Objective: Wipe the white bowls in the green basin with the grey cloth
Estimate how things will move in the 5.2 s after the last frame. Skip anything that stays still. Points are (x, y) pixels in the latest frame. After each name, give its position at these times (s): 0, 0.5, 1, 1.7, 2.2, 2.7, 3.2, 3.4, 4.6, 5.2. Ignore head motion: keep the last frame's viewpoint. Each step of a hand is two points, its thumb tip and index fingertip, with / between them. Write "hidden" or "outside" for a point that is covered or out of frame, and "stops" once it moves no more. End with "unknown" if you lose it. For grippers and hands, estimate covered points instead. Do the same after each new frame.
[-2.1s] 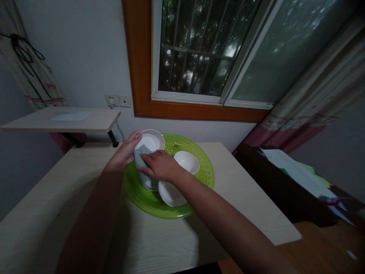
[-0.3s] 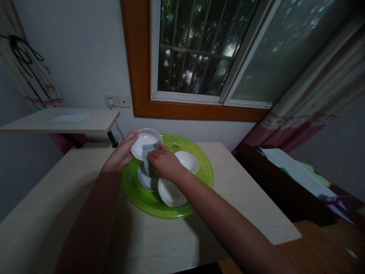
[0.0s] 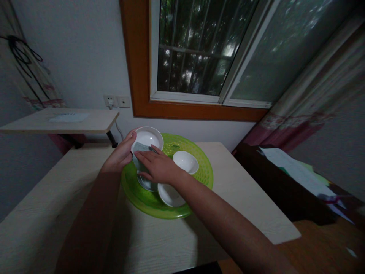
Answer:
white bowl with floral pattern: (147, 142) (145, 142) (145, 142) (145, 142) (148, 146) (149, 148) (156, 153) (157, 152) (149, 144) (150, 149)
grey cloth: (141, 156) (147, 157) (149, 155) (173, 141) (167, 152) (166, 160) hidden hidden hidden (167, 147)
left hand: (138, 130)/(142, 129) (137, 130)/(141, 129) (137, 131)/(141, 129) (136, 130)/(139, 128) (142, 134)/(144, 130) (144, 137)/(147, 133) (147, 140)/(144, 135) (146, 139)/(144, 140) (148, 147)/(150, 139) (147, 145)/(148, 141)
right hand: (140, 174)/(135, 154) (151, 161)/(149, 160) (150, 161)/(150, 160) (184, 131)/(182, 132) (170, 141)/(171, 137) (156, 148)/(154, 141) (162, 144)/(165, 140) (161, 143)/(166, 139) (146, 157)/(152, 139) (169, 139)/(171, 128)

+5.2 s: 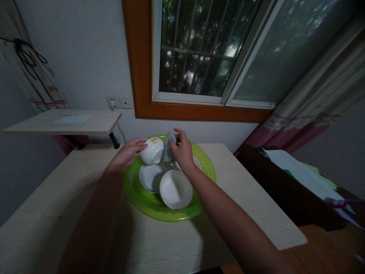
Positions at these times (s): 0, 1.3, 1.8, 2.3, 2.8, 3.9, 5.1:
grey cloth: (169, 148) (158, 156) (157, 155) (157, 165) hidden (166, 143) (155, 159)
left hand: (149, 146)/(150, 142) (151, 149)/(147, 142) (151, 149)/(146, 142) (151, 148)/(145, 143) (146, 145)/(140, 141) (155, 155)/(151, 141) (152, 157)/(150, 146)
right hand: (171, 140)/(173, 129) (155, 152)/(150, 145) (157, 149)/(153, 143) (152, 157)/(148, 144) (154, 155)/(159, 138) (155, 149)/(164, 131) (152, 153)/(148, 142)

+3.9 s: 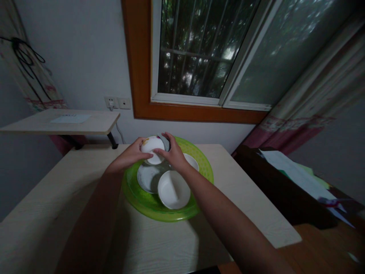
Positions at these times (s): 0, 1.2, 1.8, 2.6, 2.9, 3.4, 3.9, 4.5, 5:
white bowl with floral pattern: (153, 150) (148, 150) (150, 150) (150, 148) (148, 148) (148, 146) (146, 148) (149, 150) (149, 147)
grey cloth: (165, 144) (153, 159) (156, 155) (160, 148) (157, 149) (158, 147) (149, 141) hidden hidden
left hand: (153, 155)/(150, 142) (150, 157)/(149, 146) (150, 157)/(149, 144) (149, 153)/(145, 141) (149, 153)/(145, 142) (147, 149)/(143, 139) (150, 153)/(144, 142) (151, 155)/(147, 144) (150, 152)/(144, 141)
right hand: (154, 150)/(163, 132) (150, 153)/(146, 142) (156, 147)/(152, 140) (161, 145)/(157, 138) (156, 148)/(151, 140) (158, 146)/(157, 136) (150, 154)/(144, 141) (153, 150)/(151, 138) (155, 146)/(155, 136)

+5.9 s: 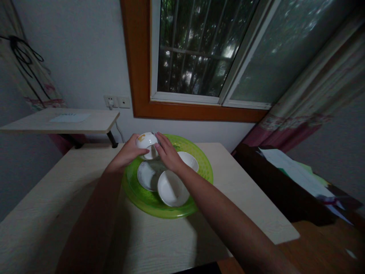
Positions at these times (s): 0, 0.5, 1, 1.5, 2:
grey cloth: hidden (148, 139) (149, 139) (149, 139) (159, 146)
right hand: (155, 144)/(153, 134) (148, 153)/(144, 141) (160, 141)/(156, 134) (147, 152)/(144, 142) (160, 141)/(159, 135)

